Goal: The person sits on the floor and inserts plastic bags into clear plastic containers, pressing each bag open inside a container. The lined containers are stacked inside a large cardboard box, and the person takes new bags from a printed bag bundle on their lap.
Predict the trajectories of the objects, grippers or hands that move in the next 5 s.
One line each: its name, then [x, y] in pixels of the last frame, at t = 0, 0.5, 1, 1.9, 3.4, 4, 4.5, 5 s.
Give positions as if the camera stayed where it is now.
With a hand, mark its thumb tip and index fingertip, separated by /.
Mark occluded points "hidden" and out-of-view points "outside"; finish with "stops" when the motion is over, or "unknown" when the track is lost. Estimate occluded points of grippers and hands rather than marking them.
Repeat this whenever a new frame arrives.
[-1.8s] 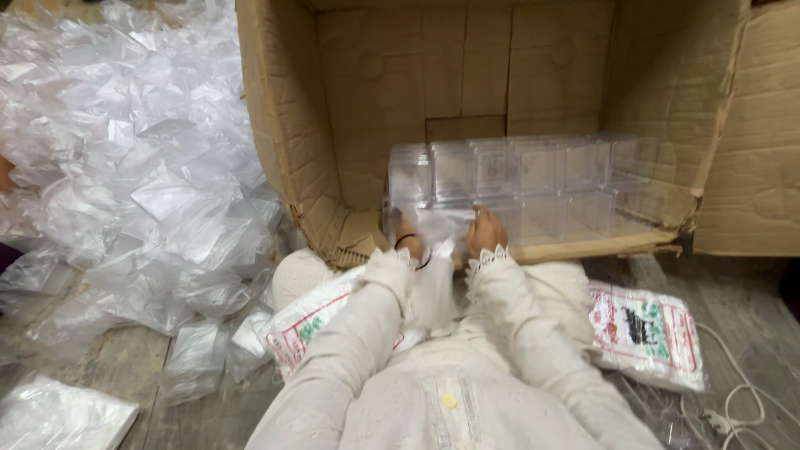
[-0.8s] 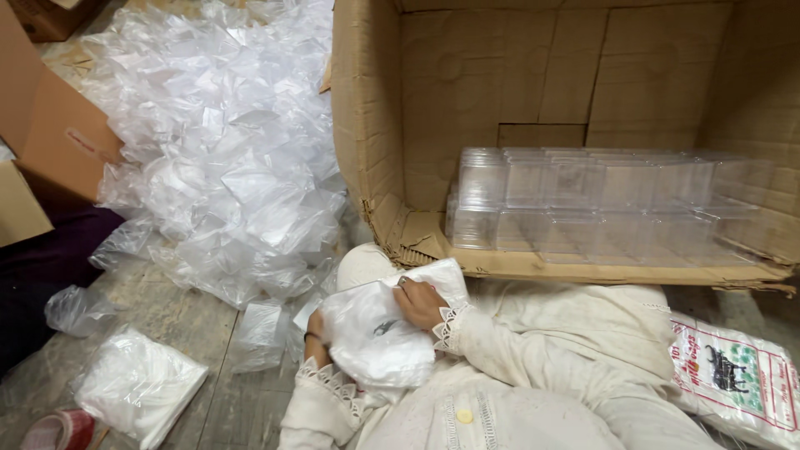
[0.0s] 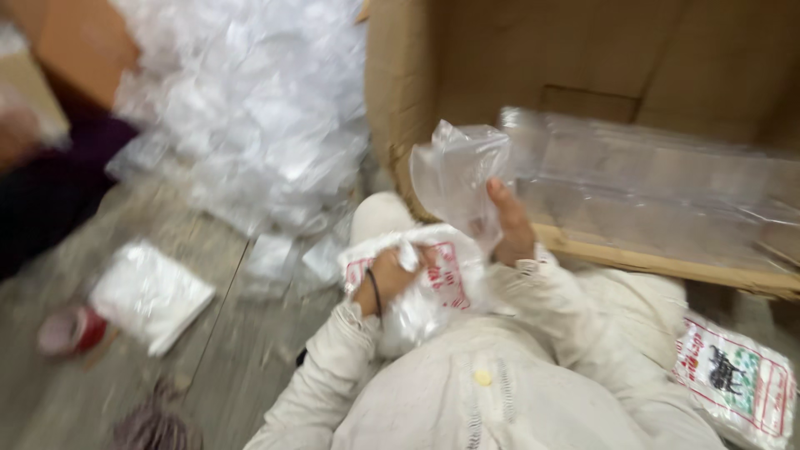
printed milk bags packet: [419, 278] [407, 285] [493, 274] stops
bunch of thin plastic bags: [410, 306] [311, 295] [395, 236] [491, 275] [483, 284] [538, 268] [388, 289] [349, 355]
clear bag with plastic container: [460, 175] [273, 250] stops
clear bag with plastic container: hidden hidden hidden hidden [536, 269] [577, 195] [414, 222] [424, 301]
left hand: [433, 256]/[437, 252] [269, 237]/[270, 254] [368, 198]/[371, 185] [511, 235]/[500, 239] [487, 234]/[492, 245] [566, 204]/[569, 204] [370, 226]/[374, 219] [369, 283]/[370, 263]
right hand: [494, 189]/[468, 182] [429, 257]/[436, 234] [417, 253]/[420, 201] [540, 226]/[533, 237] [574, 269]/[571, 267] [621, 199]/[616, 208] [437, 236]/[437, 236] [412, 241]/[408, 236]

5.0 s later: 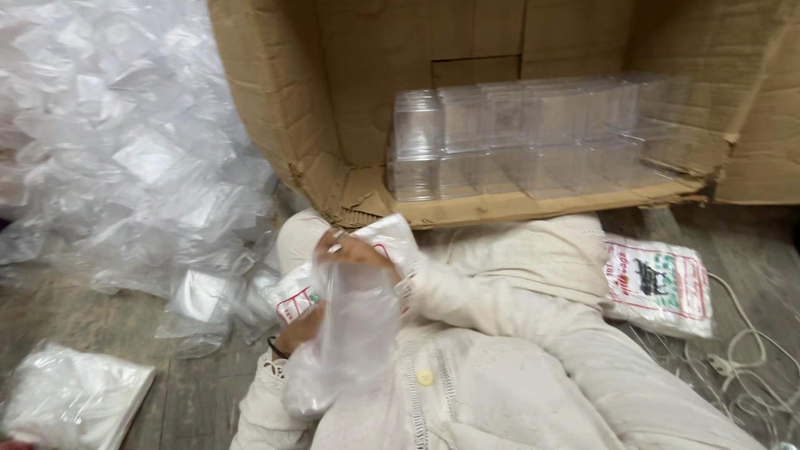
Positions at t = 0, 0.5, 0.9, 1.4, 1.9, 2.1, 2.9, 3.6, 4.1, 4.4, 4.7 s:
bunch of thin plastic bags: [319, 381] [254, 387] [217, 335] [430, 223] [429, 228] [427, 232] [433, 247] [414, 293] [453, 249] [435, 270] [388, 319]
clear bag with plastic container: [356, 312] [207, 304] [203, 296] stops
clear bag with plastic container: hidden hidden hidden hidden hidden hidden hidden [445, 268] [445, 193] [448, 213] [427, 258]
left hand: [318, 303]/[314, 282] [242, 333]/[226, 321] [196, 289]/[182, 300] [413, 164]/[414, 171] [429, 181]/[420, 185] [430, 198]/[419, 170] [445, 208]/[422, 215] [397, 237]/[409, 240] [436, 185]/[430, 182] [427, 195]/[432, 190] [390, 252]/[409, 255]
right hand: [342, 251]/[338, 247] [531, 175]/[578, 146] [527, 179]/[562, 149] [462, 182]/[463, 146] [453, 177]/[449, 179] [449, 191]/[445, 185] [461, 191]/[457, 192] [480, 220]/[476, 228] [488, 153]/[491, 179] [488, 167]/[484, 178] [447, 197]/[448, 196]

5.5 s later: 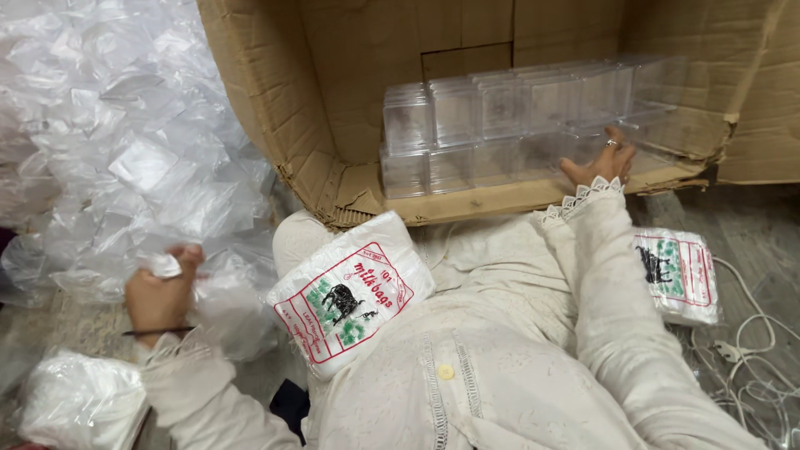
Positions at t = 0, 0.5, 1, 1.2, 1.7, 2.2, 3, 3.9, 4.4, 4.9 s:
bunch of thin plastic bags: [228, 306] [421, 218] [412, 231] [422, 239] [425, 251] [410, 281] [449, 254] [439, 282] [422, 270] [182, 324]
clear bag with plastic container: hidden hidden hidden hidden hidden [433, 246] [447, 196] [503, 248] [481, 292] [246, 284]
left hand: [197, 255]/[174, 261] [401, 180]/[410, 167] [406, 191]/[403, 197] [418, 186]/[405, 205] [420, 194]/[411, 213] [384, 211]/[398, 223] [414, 158]/[418, 159] [443, 213]/[434, 201] [426, 206]/[426, 209] [143, 249]/[138, 258]
right hand: [563, 160]/[606, 124] [444, 163]/[452, 142] [422, 221]/[422, 201] [435, 194]/[436, 177] [444, 195]/[444, 196] [464, 205]/[461, 208] [480, 163]/[471, 159] [493, 169]/[486, 169] [458, 228]/[449, 236] [586, 140]/[630, 117]

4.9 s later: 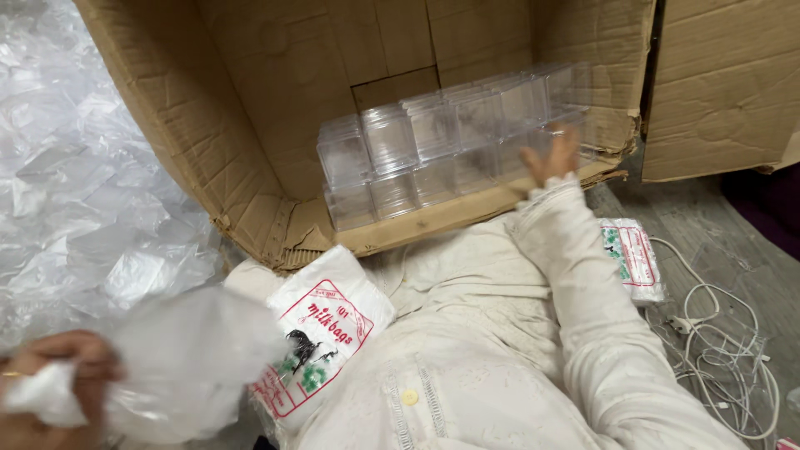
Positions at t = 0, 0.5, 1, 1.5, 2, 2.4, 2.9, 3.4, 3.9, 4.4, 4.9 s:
bunch of thin plastic bags: [131, 400] [147, 351] [388, 277] [401, 276] [400, 283] [399, 287] [391, 292] [402, 295] [381, 324] [418, 259] [378, 328]
clear bag with plastic container: hidden hidden hidden hidden hidden hidden hidden hidden [411, 281] [407, 203] [415, 262]
left hand: [77, 327]/[72, 339] [97, 313]/[96, 322] [373, 204]/[374, 199] [398, 215]/[377, 226] [393, 227]/[392, 239] [384, 228]/[380, 248] [387, 233]/[386, 252] [391, 239]/[393, 250] [369, 279]/[383, 277] [397, 181]/[387, 176] [386, 262]/[401, 254]
right hand: [521, 146]/[555, 120] [469, 180]/[505, 134] [416, 208]/[397, 195] [423, 204]/[418, 204] [424, 216]/[422, 217] [413, 231]/[407, 231] [418, 225]/[413, 230] [421, 228]/[420, 238] [445, 226]/[444, 232] [436, 160]/[444, 181] [409, 195]/[408, 201]

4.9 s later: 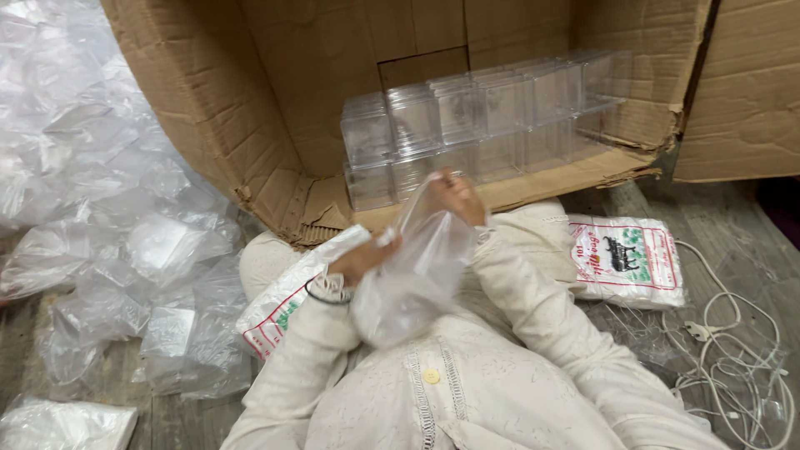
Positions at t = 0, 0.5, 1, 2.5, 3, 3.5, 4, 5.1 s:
bunch of thin plastic bags: [390, 310] [201, 345] [265, 282] [384, 303] [393, 194] [423, 242] [418, 266] [255, 268]
clear bag with plastic container: [431, 247] [168, 300] [165, 294] stops
clear bag with plastic container: hidden hidden hidden [389, 259] [381, 143] [421, 185] [431, 199] hidden
left hand: [402, 245]/[418, 239] [128, 296]/[147, 291] [241, 238]/[245, 224] [349, 222]/[371, 223] [366, 124]/[364, 108] [395, 162]/[391, 147] [395, 180]/[403, 162] [188, 231]/[192, 212]
right hand: [430, 180]/[428, 186] [398, 238]/[405, 243] [385, 217]/[381, 205] [406, 209]/[405, 210] [392, 104]/[391, 98] [437, 149]/[444, 165] [423, 149]/[426, 157] [292, 242]/[280, 215]

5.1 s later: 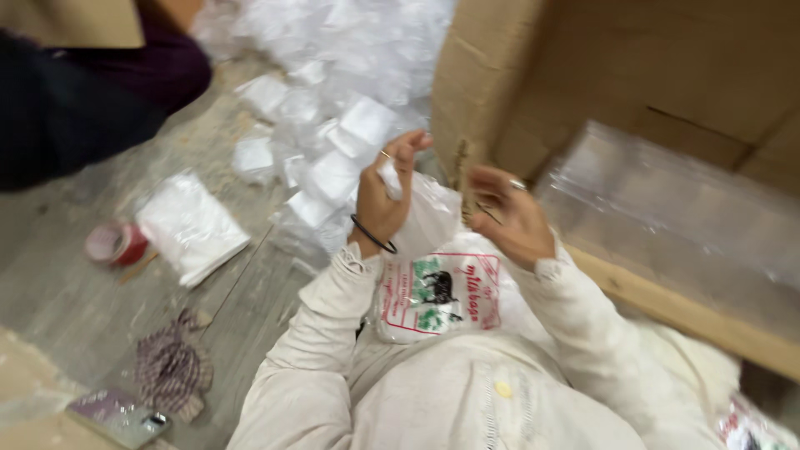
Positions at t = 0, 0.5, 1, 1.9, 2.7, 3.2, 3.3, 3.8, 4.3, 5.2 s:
bunch of thin plastic bags: [425, 215] [508, 269] [518, 302] [523, 309] [562, 245] [524, 291] [523, 289] [445, 317] [333, 245] [564, 269]
clear bag with plastic container: hidden hidden hidden hidden [648, 189] [587, 249] [591, 250] [539, 274] [342, 162] [374, 166]
left hand: [405, 148]/[414, 133] [525, 226]/[503, 226] [545, 244]/[520, 246] [552, 248]/[537, 263] [622, 159]/[618, 142] [569, 206]/[553, 216] [569, 208]/[554, 223] [472, 271]/[469, 288] [342, 171]/[312, 196] [596, 221]/[598, 180]
right hand: [473, 219]/[478, 187] [561, 227]/[552, 229] [582, 251]/[577, 249] [582, 264]/[574, 269] [673, 178]/[680, 172] [607, 246]/[603, 247] [613, 240]/[607, 239] [546, 222]/[566, 212] [644, 202]/[700, 186] [595, 240]/[598, 230]

